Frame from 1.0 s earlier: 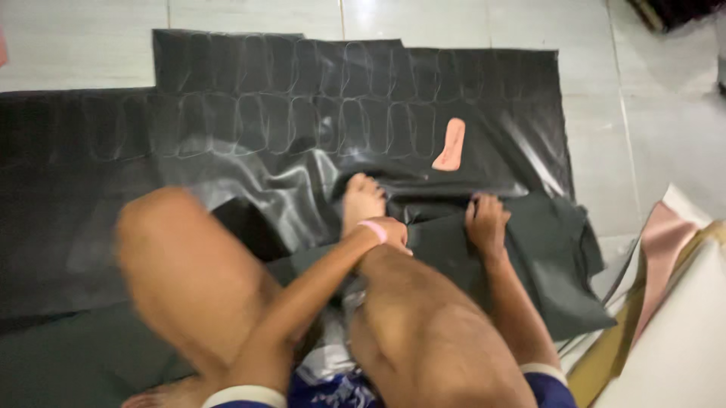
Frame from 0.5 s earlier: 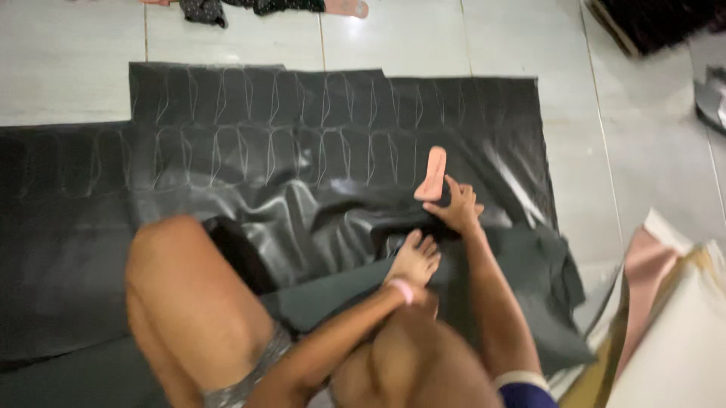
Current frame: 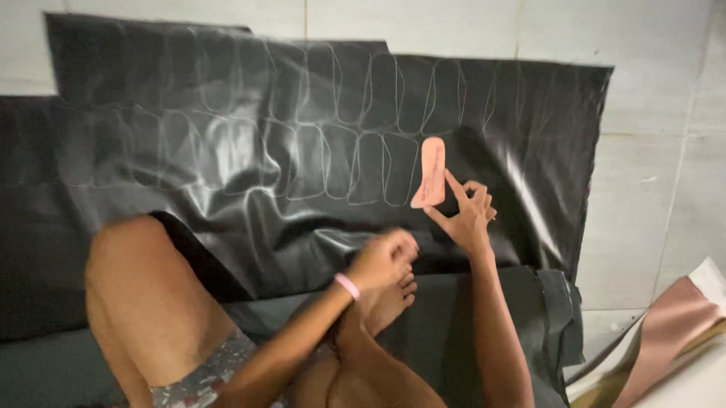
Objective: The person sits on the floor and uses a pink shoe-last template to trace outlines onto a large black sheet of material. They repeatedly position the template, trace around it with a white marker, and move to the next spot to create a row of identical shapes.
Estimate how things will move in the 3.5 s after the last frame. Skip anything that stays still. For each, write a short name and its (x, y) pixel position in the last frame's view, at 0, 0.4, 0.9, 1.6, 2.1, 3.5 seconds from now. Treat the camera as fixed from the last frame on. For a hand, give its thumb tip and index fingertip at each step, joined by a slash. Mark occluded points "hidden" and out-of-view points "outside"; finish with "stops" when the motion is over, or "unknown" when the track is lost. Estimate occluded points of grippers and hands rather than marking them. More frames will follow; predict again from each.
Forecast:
left hand: (411, 251)/(413, 246) (398, 174)/(400, 161) (399, 178)/(412, 162) (407, 195)/(412, 162) (415, 195)/(430, 182) (412, 177)/(425, 160)
right hand: (426, 211)/(448, 174) (417, 206)/(443, 168) (416, 208)/(442, 170) (414, 211)/(440, 172) (430, 201)/(421, 187) (430, 223)/(423, 221)

